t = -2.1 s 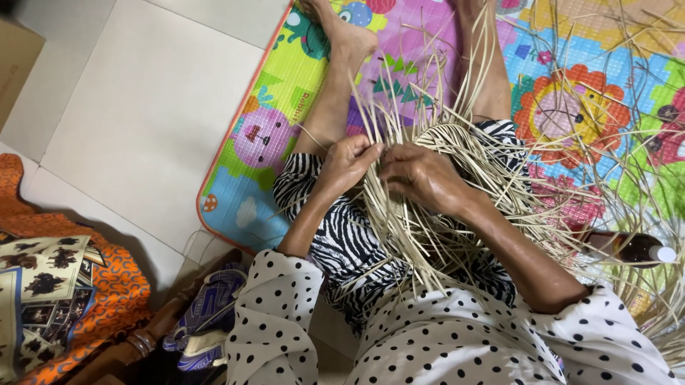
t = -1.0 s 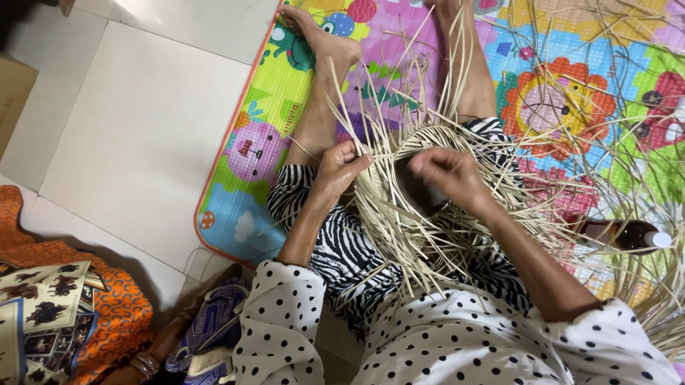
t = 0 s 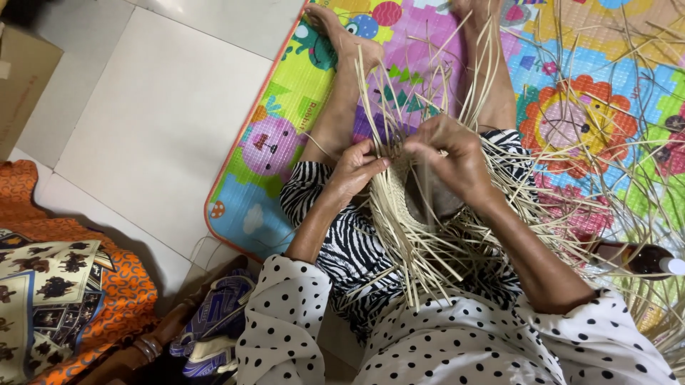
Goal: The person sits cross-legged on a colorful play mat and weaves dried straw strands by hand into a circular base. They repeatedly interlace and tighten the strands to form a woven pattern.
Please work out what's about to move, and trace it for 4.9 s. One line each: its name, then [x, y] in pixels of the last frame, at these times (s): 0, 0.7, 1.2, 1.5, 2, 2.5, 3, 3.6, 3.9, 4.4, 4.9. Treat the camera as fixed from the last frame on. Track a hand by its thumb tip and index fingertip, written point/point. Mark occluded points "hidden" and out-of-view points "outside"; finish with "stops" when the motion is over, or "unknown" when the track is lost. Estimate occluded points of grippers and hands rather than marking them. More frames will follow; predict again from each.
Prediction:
left hand: [394, 159]/[392, 150] [393, 159]/[393, 156] [395, 167]/[392, 157] [397, 163]/[393, 153] [396, 163]/[391, 166] [390, 153]/[380, 166] [397, 162]/[390, 175] [395, 158]/[387, 166] [403, 166]/[392, 176] [413, 154]/[386, 171] [408, 152]/[379, 171]
right hand: [406, 153]/[405, 144] [396, 180]/[395, 174] [385, 146]/[392, 139] [398, 160]/[404, 156] [382, 156]/[390, 152] [395, 189]/[396, 182] [391, 148]/[393, 144] [399, 176]/[401, 169] [409, 155]/[403, 152] [403, 158]/[410, 154] [411, 157]/[406, 156]

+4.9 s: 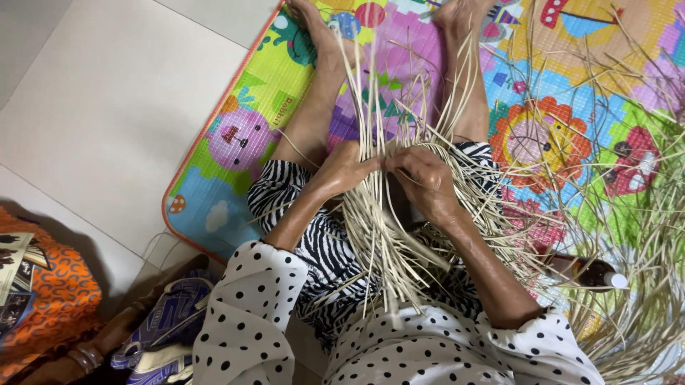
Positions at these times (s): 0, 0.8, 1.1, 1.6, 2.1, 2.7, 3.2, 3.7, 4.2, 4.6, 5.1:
left hand: [384, 161]/[355, 177] [372, 165]/[371, 164] [381, 157]/[380, 155] [375, 162]/[374, 160] [373, 162]/[370, 158] [377, 159]/[370, 159] [376, 159]/[368, 159] [386, 162]/[381, 159] [383, 161]/[381, 155] [377, 162]/[375, 156] [393, 161]/[390, 154]
right hand: [388, 167]/[383, 165] [381, 160]/[387, 155] [379, 157]/[383, 150] [396, 148]/[402, 147] [385, 175]/[394, 152] [385, 180]/[384, 177] [391, 154]/[393, 152] [395, 157]/[397, 151] [393, 161]/[397, 152] [395, 148]/[401, 147] [397, 155]/[396, 149]

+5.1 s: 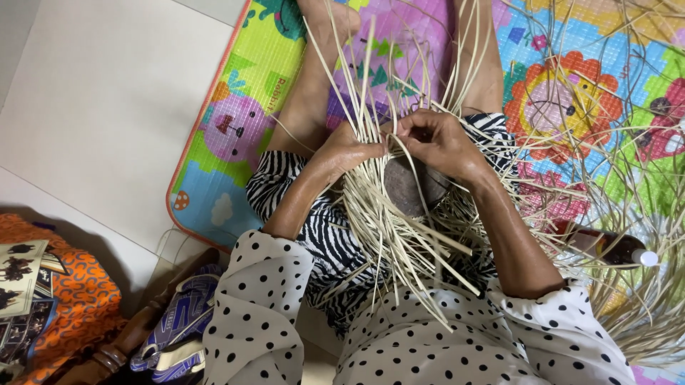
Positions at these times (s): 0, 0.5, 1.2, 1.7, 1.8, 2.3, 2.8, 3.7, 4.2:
partly woven straw basket on a round dark form: [414, 184] [416, 184] [421, 177] [419, 184] [419, 184] [423, 181] [425, 186] [417, 182] [432, 185]
left hand: [391, 150]/[389, 141] [387, 153]/[383, 147] [381, 150]/[375, 147] [382, 151]/[375, 146] [382, 151]/[375, 145] [378, 149]/[369, 139] [387, 152]/[379, 155] [390, 148]/[378, 144] [383, 155]/[393, 131]
right hand: [395, 143]/[394, 137] [409, 152]/[408, 149] [412, 148]/[411, 142] [430, 144]/[415, 151] [430, 144]/[413, 154] [418, 153]/[422, 151] [411, 125]/[409, 136] [391, 150]/[394, 146] [298, 212]/[285, 216]

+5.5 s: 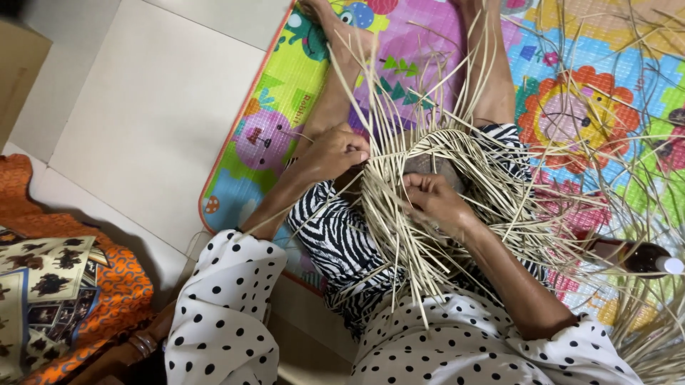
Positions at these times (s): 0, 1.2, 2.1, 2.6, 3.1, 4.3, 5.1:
partly woven straw basket on a round dark form: [430, 187] [425, 182] [417, 181] [418, 179] [417, 182] stops
left hand: [368, 158]/[372, 156] [366, 150]/[363, 140] [366, 154]/[367, 145] [368, 153]/[370, 144] [368, 154]/[370, 142] [369, 151]/[370, 146] [369, 149]/[373, 158]
right hand: [403, 194]/[397, 194] [379, 163]/[382, 135] [372, 155]/[373, 146] [363, 142]/[374, 140] [363, 149]/[373, 146] [365, 147]/[373, 141] [377, 157]/[381, 151]

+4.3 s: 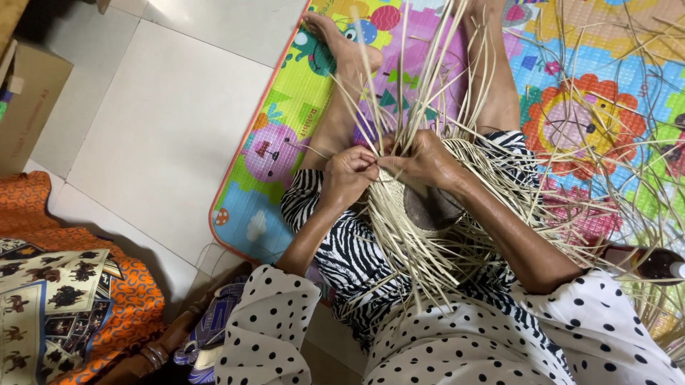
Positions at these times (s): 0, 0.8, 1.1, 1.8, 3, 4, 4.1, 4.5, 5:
left hand: [379, 167]/[380, 161] [379, 165]/[383, 173] [386, 172]/[382, 171] [385, 166]/[387, 171] [392, 163]/[393, 169] [400, 162]/[394, 175] [400, 162]/[396, 169] [398, 162]/[392, 175] [408, 160]/[386, 182]
right hand: [375, 164]/[382, 157] [387, 173]/[391, 167] [376, 155]/[384, 148] [388, 161]/[391, 156] [391, 150]/[395, 143] [386, 155]/[387, 147] [393, 157]/[398, 147] [394, 181]/[399, 179] [393, 164]/[403, 158]

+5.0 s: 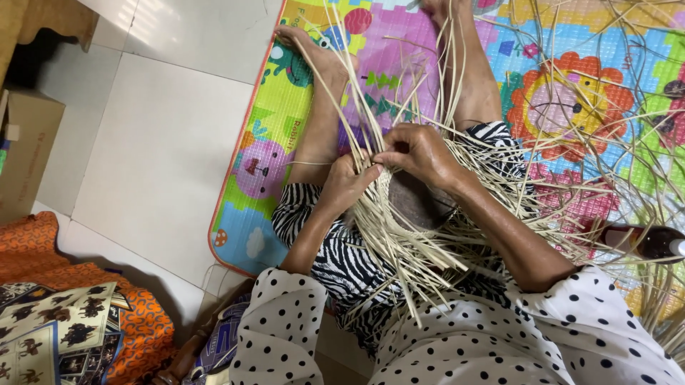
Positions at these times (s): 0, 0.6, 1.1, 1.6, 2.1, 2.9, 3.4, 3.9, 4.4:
left hand: [387, 158]/[369, 183] [385, 163]/[361, 188] [385, 159]/[355, 186] [394, 157]/[372, 176] [382, 165]/[379, 166] [391, 159]/[368, 178] [396, 153]/[379, 167] [393, 174]/[394, 167] [386, 176]/[379, 172]
right hand: [376, 164]/[385, 157] [385, 171]/[384, 167] [396, 161]/[398, 153] [380, 150]/[387, 146] [389, 168]/[394, 162] [392, 159]/[391, 154] [396, 154]/[399, 147] [401, 124]/[403, 127] [413, 179]/[405, 168]

